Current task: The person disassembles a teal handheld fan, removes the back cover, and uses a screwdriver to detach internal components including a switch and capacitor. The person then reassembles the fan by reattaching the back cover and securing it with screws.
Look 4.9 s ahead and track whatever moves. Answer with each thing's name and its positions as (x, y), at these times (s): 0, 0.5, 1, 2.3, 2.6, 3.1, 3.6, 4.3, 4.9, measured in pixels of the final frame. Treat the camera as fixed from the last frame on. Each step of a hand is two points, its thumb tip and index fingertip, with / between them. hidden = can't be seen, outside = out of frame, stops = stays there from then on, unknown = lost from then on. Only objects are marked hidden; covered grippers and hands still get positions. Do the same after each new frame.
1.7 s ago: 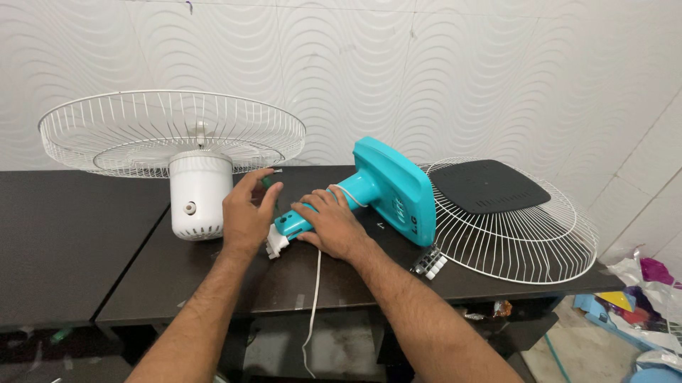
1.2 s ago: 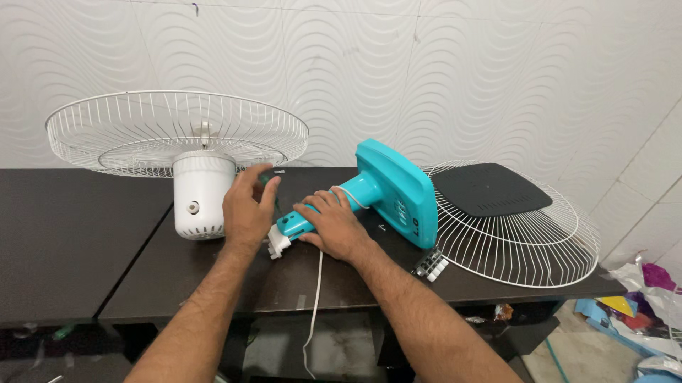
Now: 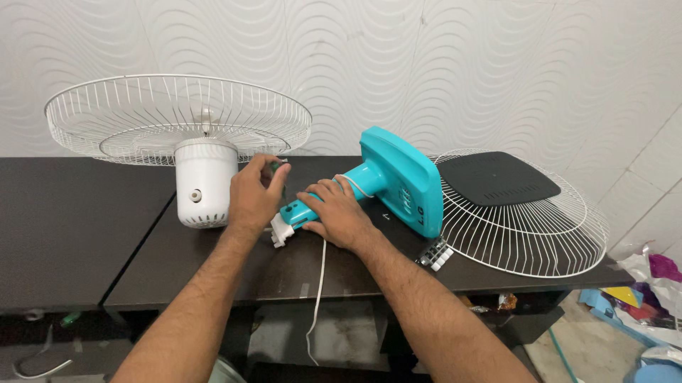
teal fan stand with base: (376, 181) (376, 182) (377, 180) (373, 180) (358, 161) (355, 160) stops
green-handled screwdriver: (279, 179) (280, 178) (263, 176) (320, 223) (321, 226) (319, 229) (315, 226) stops
left hand: (284, 168)/(278, 158) (287, 171)/(283, 156) (253, 151)/(254, 150) (294, 230)/(282, 204) (290, 217)/(276, 200) (288, 216)/(274, 197) (287, 215)/(276, 205) (282, 207)/(271, 208) (285, 207)/(272, 208)
right hand: (306, 230)/(298, 195) (307, 230)/(299, 195) (307, 229)/(299, 194) (316, 223)/(313, 217) (320, 228)/(326, 229) (321, 231)/(329, 232) (316, 232)/(322, 230) (312, 232)/(316, 233) (310, 233)/(321, 236)

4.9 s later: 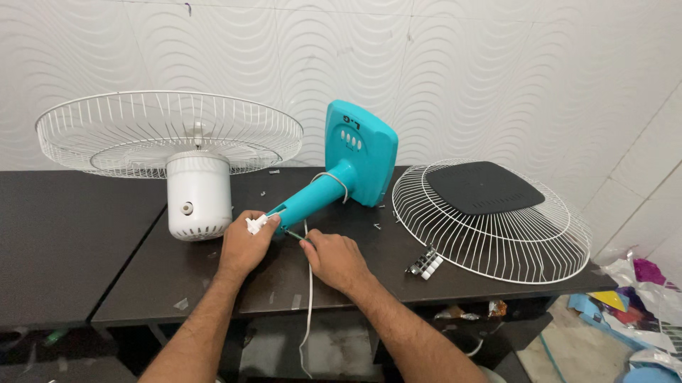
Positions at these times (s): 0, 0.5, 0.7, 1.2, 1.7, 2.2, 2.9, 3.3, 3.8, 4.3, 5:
green-handled screwdriver: (302, 238) (303, 237) (305, 239) (311, 239) (305, 242) (306, 242) (316, 238) (347, 219) (357, 215) (348, 220) (345, 221)
left hand: (276, 218)/(264, 219) (278, 219)/(267, 218) (283, 224)/(270, 215) (283, 223)/(269, 216) (276, 214)/(279, 216) (270, 216)/(278, 217) (264, 191)/(261, 192) (337, 219)/(331, 215) (318, 207)/(315, 205) (266, 211)/(263, 207) (282, 236)/(261, 222)
right hand: (302, 243)/(313, 246) (302, 242)/(314, 244) (302, 244)/(313, 243) (309, 244)/(319, 243) (304, 247)/(314, 244) (303, 247)/(313, 243) (315, 239)/(323, 241) (339, 220)/(338, 216) (355, 222)/(359, 218) (351, 231)/(351, 219) (348, 228)/(344, 217)

